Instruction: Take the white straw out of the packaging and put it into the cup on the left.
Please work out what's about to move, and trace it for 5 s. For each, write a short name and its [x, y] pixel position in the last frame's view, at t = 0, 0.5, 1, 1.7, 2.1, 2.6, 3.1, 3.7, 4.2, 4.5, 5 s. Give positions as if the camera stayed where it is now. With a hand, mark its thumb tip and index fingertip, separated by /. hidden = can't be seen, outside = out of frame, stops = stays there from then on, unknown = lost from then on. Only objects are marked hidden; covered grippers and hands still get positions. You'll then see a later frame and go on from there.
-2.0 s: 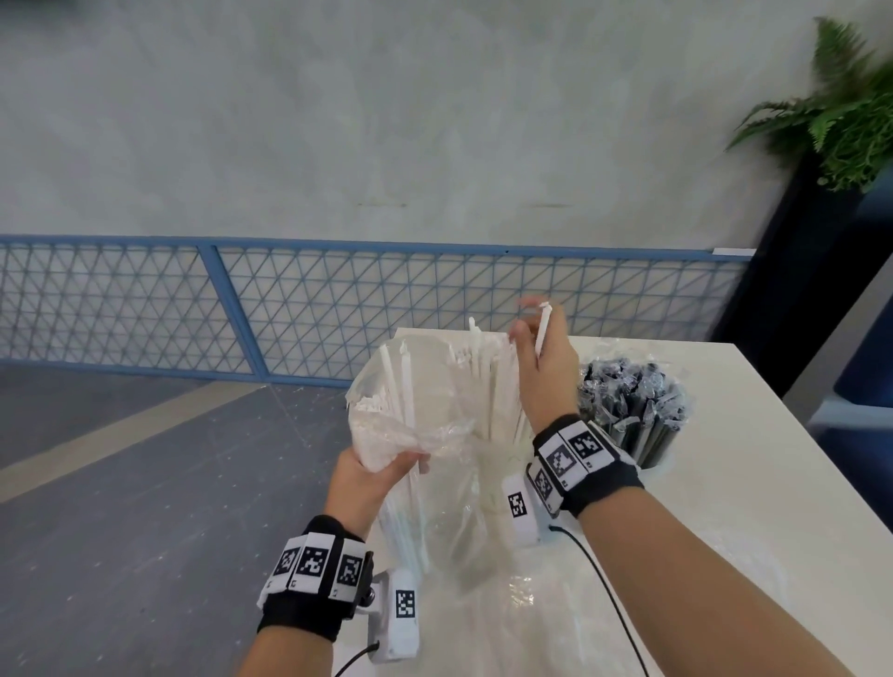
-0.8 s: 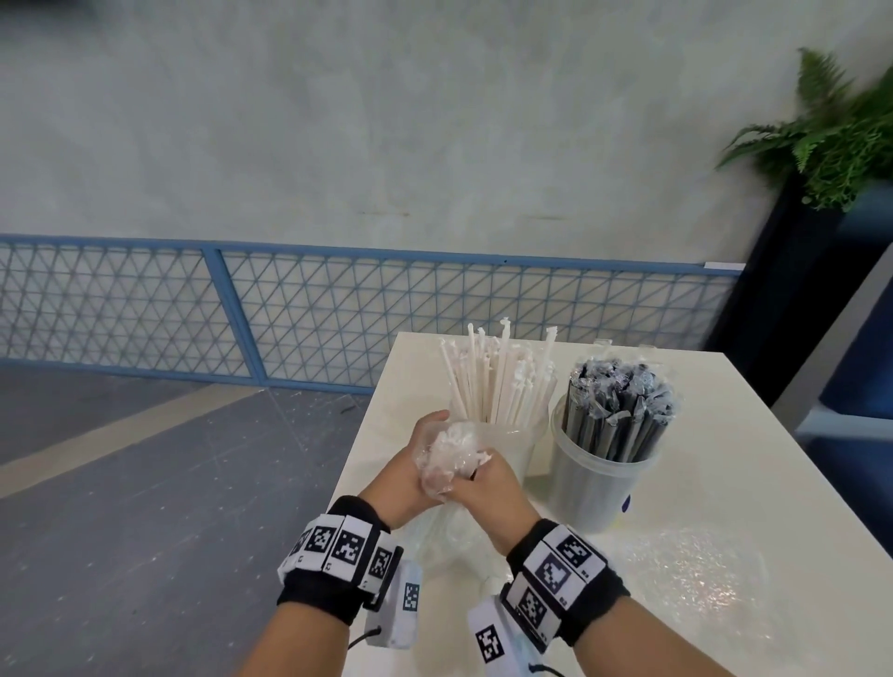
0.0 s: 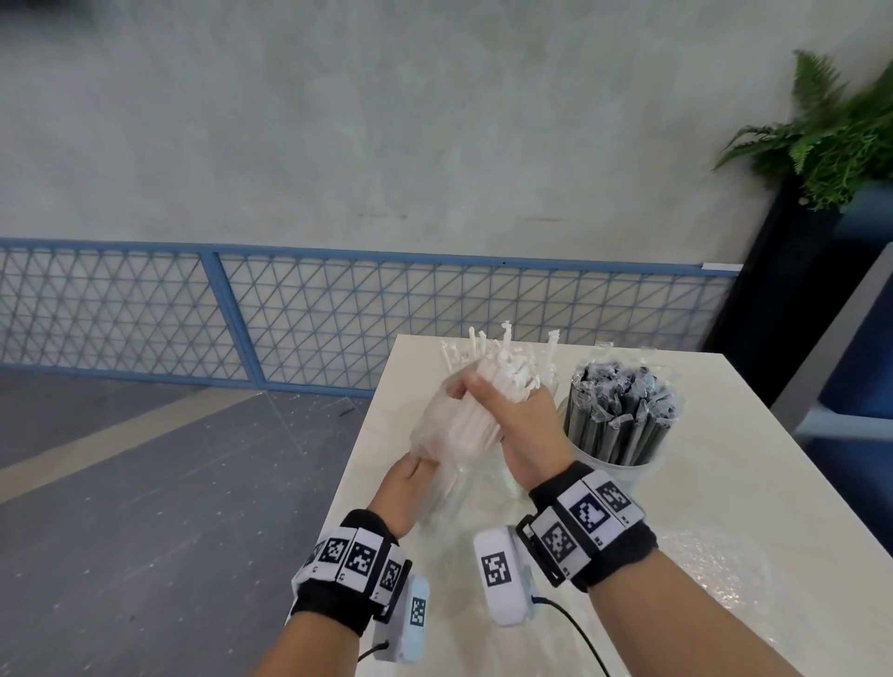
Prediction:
bundle of white wrapped straws: [477, 422] [502, 386] [520, 351] [496, 395] stops
clear plastic straw bag: [449, 461] [438, 452] [387, 438] [350, 436] [361, 466] [538, 556] [648, 579] [621, 613] [633, 617] [536, 613] [536, 613]
crinkled clear plastic wrapper: [714, 572] [714, 572] [714, 572] [714, 572] [714, 572] [714, 572] [714, 572] [715, 591] [730, 611] [739, 585] [739, 585]
left hand: [432, 449]/[453, 461] [406, 466]/[423, 480] [352, 448]/[387, 475] [343, 466]/[381, 477] [344, 475]/[395, 485] [467, 516]/[448, 494] [546, 509]/[550, 527] [717, 639]/[637, 575] outside/[604, 568] [607, 537]/[556, 493] [503, 447]/[465, 389]
right hand: [464, 382]/[459, 386] [492, 341]/[484, 371] [499, 312]/[494, 330] [471, 405]/[498, 381] [498, 546]/[519, 508] [600, 582]/[597, 549] [785, 565]/[806, 524] [688, 634]/[694, 572] outside/[724, 576] [699, 572]/[700, 536] [496, 439]/[557, 388]

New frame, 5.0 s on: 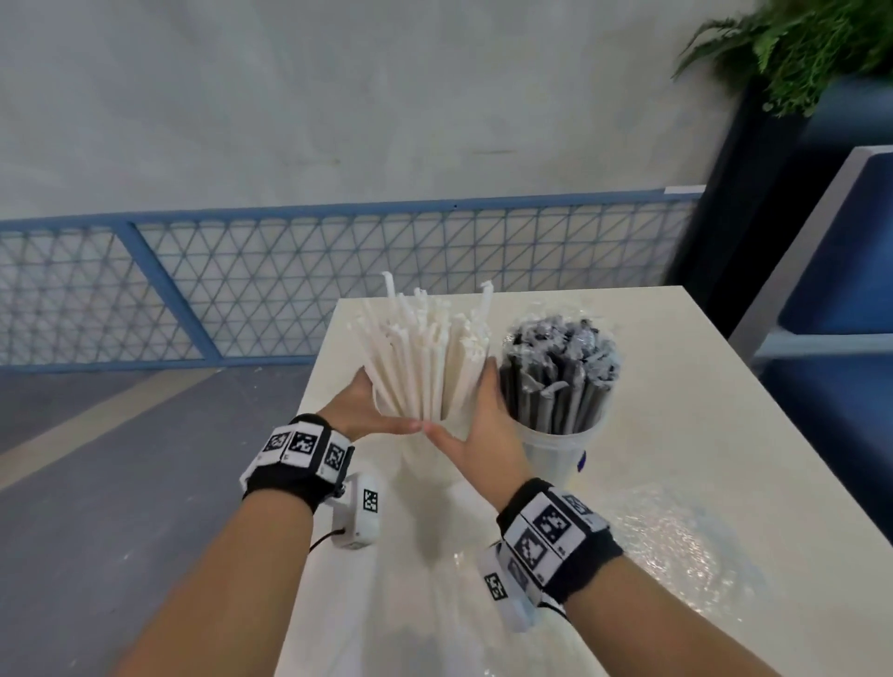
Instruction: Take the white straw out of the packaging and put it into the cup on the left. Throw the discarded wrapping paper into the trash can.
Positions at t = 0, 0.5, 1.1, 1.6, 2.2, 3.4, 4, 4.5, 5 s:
bundle of white wrapped straws: [424, 368] [433, 352] [430, 362] [435, 390] [426, 373] stops
clear plastic straw bag: [481, 614] [481, 614] [481, 614] [481, 614] [481, 614] [568, 633] [621, 561] [792, 633] outside
crinkled clear plastic wrapper: [677, 549] [677, 549] [677, 549] [677, 549] [677, 549] [677, 549] [670, 608] [828, 595] outside
left hand: [430, 429]/[394, 362] [442, 403]/[406, 339] [443, 363]/[401, 286] [432, 347]/[429, 307] [438, 384]/[416, 334] [525, 573]/[527, 536] [536, 496]/[464, 465] [740, 573]/[776, 582] outside
right hand: [419, 421]/[488, 354] [409, 385]/[452, 334] [412, 349]/[447, 281] [433, 340]/[431, 309] [416, 372]/[440, 326] [587, 586]/[553, 517] [703, 551]/[715, 558] [890, 643]/[866, 637] outside

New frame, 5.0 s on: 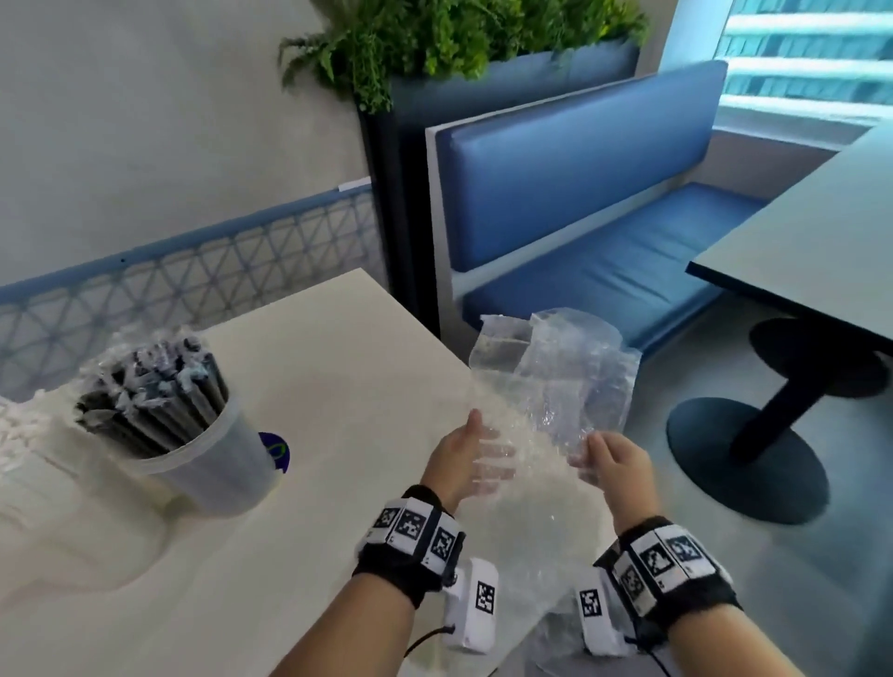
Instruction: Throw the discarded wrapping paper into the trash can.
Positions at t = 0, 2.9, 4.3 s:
clear plastic straw bag: [541, 440] [653, 546] hidden
crinkled clear plastic wrapper: [565, 398] [655, 549] hidden

